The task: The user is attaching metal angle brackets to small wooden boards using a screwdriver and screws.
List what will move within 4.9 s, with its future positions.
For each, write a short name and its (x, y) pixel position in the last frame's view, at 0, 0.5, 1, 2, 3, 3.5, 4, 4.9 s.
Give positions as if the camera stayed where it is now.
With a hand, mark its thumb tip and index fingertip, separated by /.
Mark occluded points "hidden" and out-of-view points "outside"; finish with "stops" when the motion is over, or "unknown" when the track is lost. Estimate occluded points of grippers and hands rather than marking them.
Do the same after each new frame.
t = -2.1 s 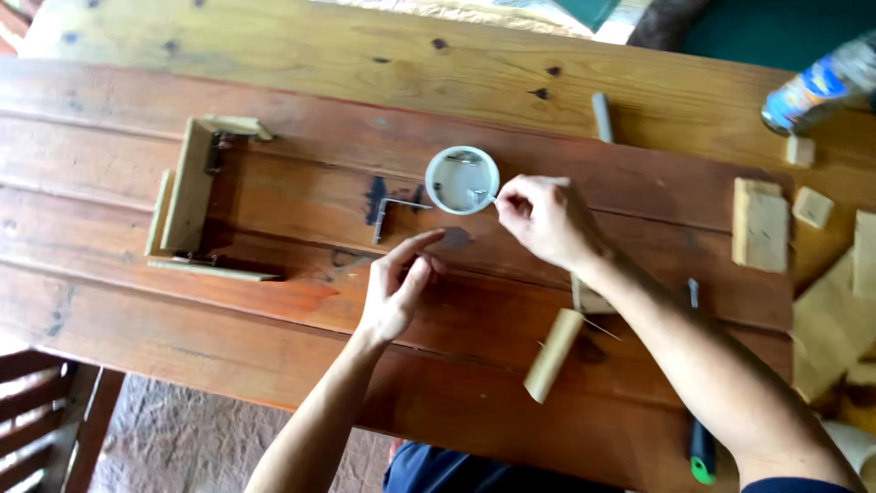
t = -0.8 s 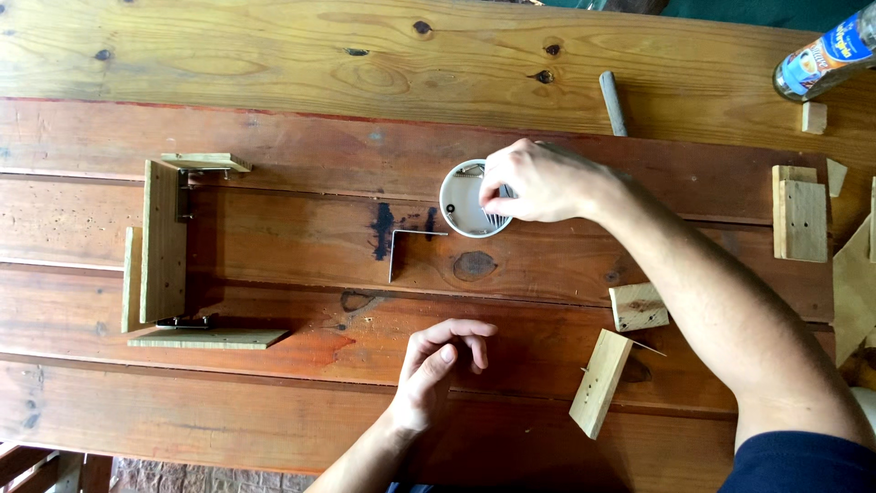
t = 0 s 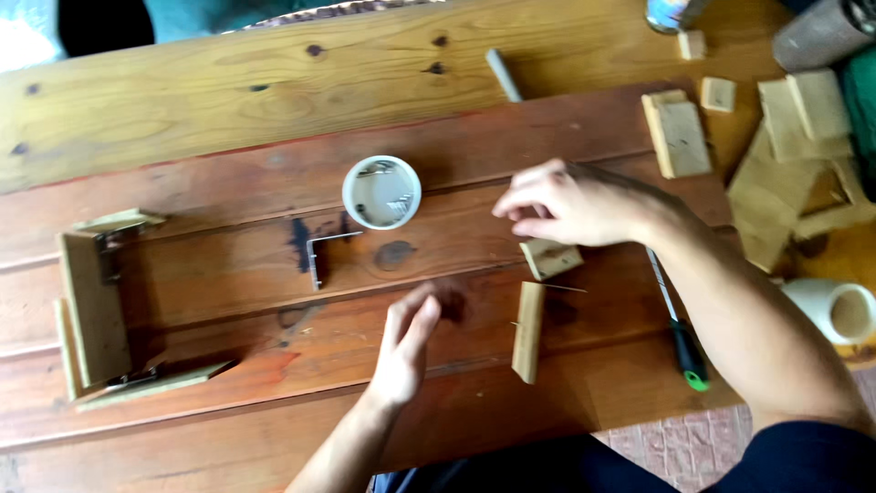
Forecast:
small wooden block with holes: (552, 257) (563, 242) (621, 171) (640, 160) stops
wooden board with metal angle bracket: (528, 331) (528, 331) (528, 331) (528, 331) (535, 267) (524, 259) stops
screwdriver with black and green handle: (675, 322) (675, 322) (675, 322) (675, 322) (691, 316) (637, 363) (627, 353) (613, 352)
left hand: (432, 307)/(470, 295) (553, 211)/(554, 205) (651, 94)/(634, 113) (651, 92)/(642, 77) (543, 288)/(540, 257) (541, 285)/(533, 266) (543, 287)/(531, 274) (536, 283)/(523, 262)
right hand: (514, 231)/(500, 221) (593, 261)/(583, 233) (646, 195)/(647, 189) (666, 208)/(672, 193) (713, 358)/(714, 326) (677, 404)/(650, 371) (662, 382)/(632, 365) (643, 390)/(623, 397)

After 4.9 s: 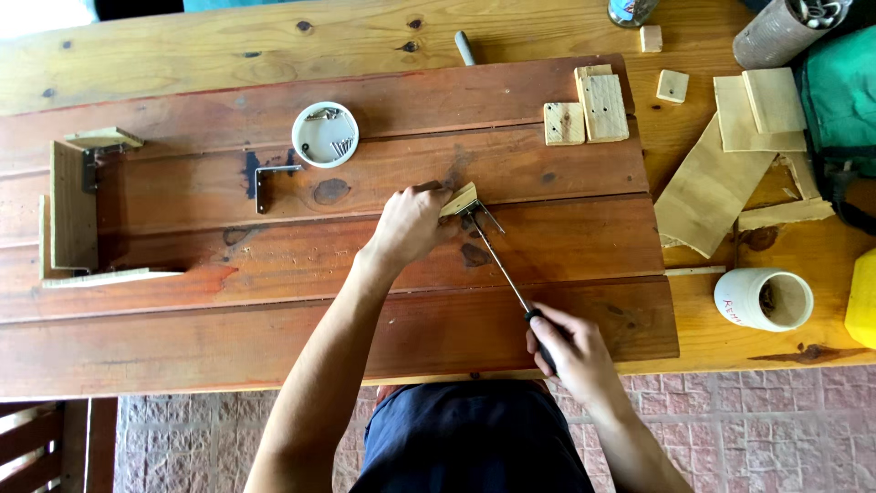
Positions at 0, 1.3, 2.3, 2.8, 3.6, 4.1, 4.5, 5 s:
wooden board with metal angle bracket: (454, 204) (455, 202) (457, 202) (456, 203) (456, 204) (458, 208) (461, 207) (433, 214)
screwdriver with black and green handle: (519, 294) (518, 292) (522, 292) (524, 298) (573, 264) (532, 225) stops
small metal screw: (468, 214) (470, 212) (474, 215) (474, 218) (470, 214) (445, 201) (422, 188) (388, 170)
left hand: (455, 225)/(446, 206) (454, 220)/(445, 210) (459, 220)/(445, 209) (453, 218)/(441, 211) (454, 222)/(443, 215) (457, 220)/(456, 205) (455, 223)/(458, 204) (402, 219)/(381, 187)
right hand: (533, 323)/(519, 332) (528, 320)/(532, 305) (526, 320)/(546, 297) (527, 322)/(535, 306) (572, 290)/(578, 278) (474, 229)/(478, 212) (475, 233)/(482, 229) (397, 158)/(385, 154)

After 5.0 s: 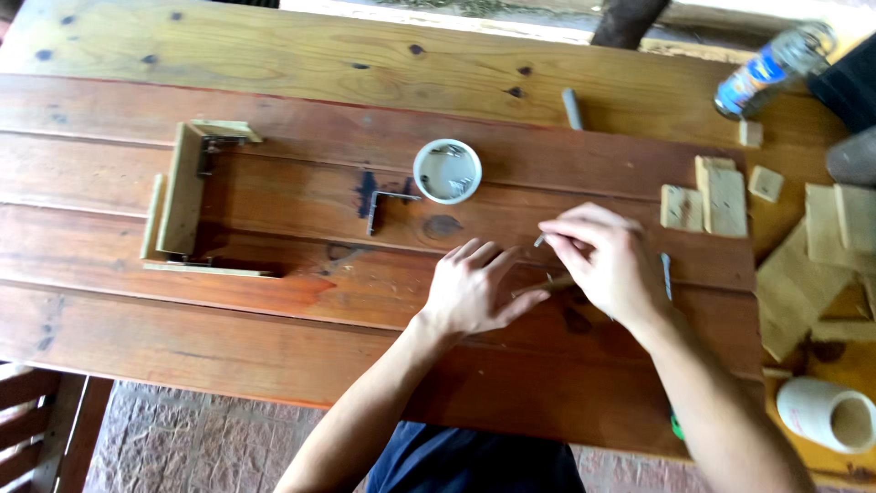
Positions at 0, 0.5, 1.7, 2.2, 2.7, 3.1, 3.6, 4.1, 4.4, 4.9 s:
wooden board with metal angle bracket: (546, 286) (546, 286) (546, 286) (568, 283) (557, 276) (551, 264) stops
screwdriver with black and green handle: (669, 296) (669, 296) (669, 296) (669, 296) (685, 368) (609, 383) (604, 384) (601, 382) stops
small metal screw: (539, 241) (436, 180) hidden hidden hidden hidden hidden hidden hidden hidden
left hand: (545, 293)/(523, 253) (471, 251)/(459, 238) (478, 255)/(469, 245) (557, 306)/(556, 266) (553, 291)/(538, 292) (555, 289)/(538, 288) (550, 290)/(540, 285) (554, 289)/(545, 287) (552, 288)/(541, 284) (550, 287)/(544, 275)
right hand: (551, 231)/(542, 227) (437, 168)/(432, 173) (475, 174)/(480, 178) (670, 348)/(672, 330) (695, 412)/(687, 379) (626, 427)/(605, 390) (625, 418)/(595, 395) (622, 413)/(591, 391) (620, 412)/(588, 390) (614, 406)/(583, 386)

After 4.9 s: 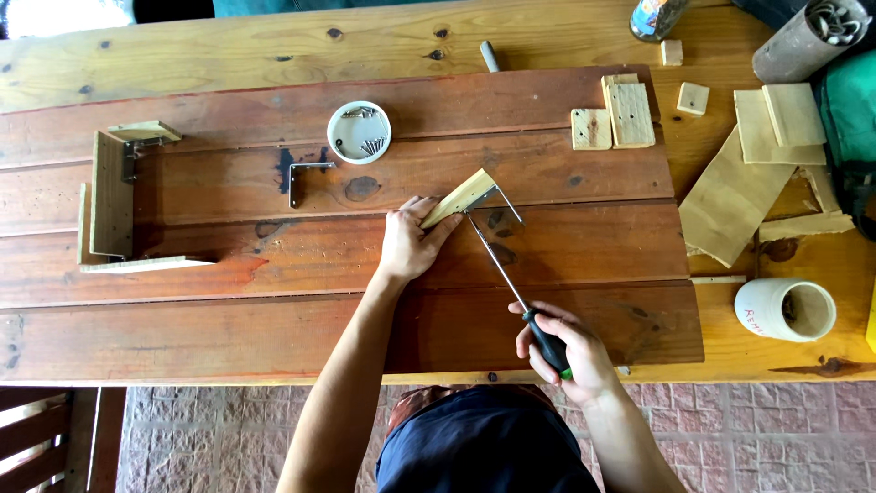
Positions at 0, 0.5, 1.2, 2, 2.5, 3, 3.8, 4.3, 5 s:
right hand: (539, 317)/(512, 306) (527, 321)/(520, 302) (536, 317)/(537, 289) (534, 313)/(531, 290) (534, 326)/(528, 301) (551, 316)/(531, 303) (557, 319)/(541, 303) (540, 309)/(550, 286) (542, 307)/(540, 292)

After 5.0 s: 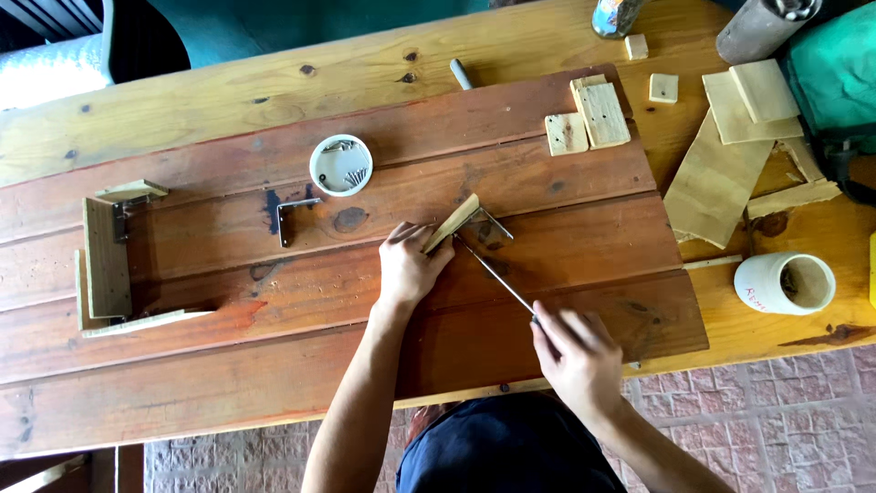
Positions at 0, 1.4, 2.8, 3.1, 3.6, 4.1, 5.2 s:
screwdriver with black and green handle: (527, 307) (524, 311) (513, 306) (516, 308) (512, 307) (510, 313) (517, 317)
right hand: (539, 320)/(534, 306) (535, 336)/(530, 314) (527, 339)/(510, 326) (521, 334)/(535, 298) (525, 334)/(519, 312) (519, 336)/(504, 351) (532, 341)/(515, 337)

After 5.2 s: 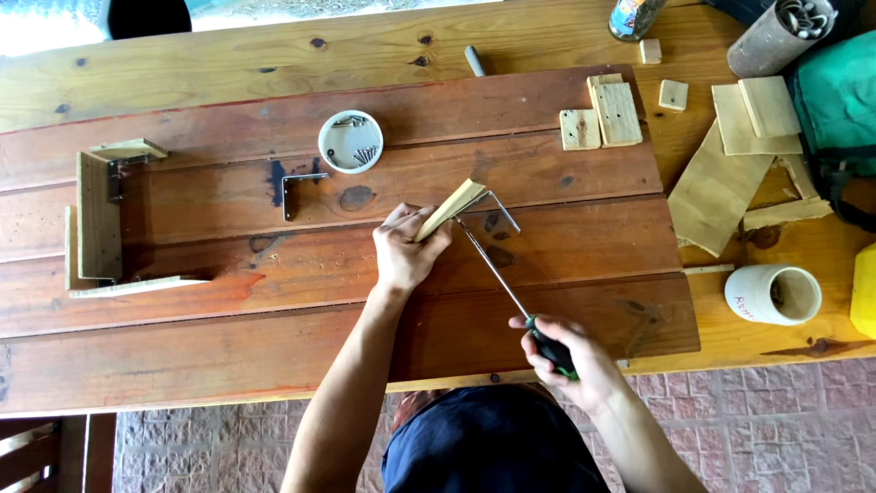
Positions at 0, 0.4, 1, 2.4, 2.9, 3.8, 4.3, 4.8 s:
right hand: (533, 331)/(516, 326) (526, 322)/(547, 314) (525, 328)/(527, 340) (534, 330)/(545, 297) (544, 324)/(534, 323) (536, 327)/(533, 306) (527, 325)/(540, 304) (523, 327)/(533, 309)

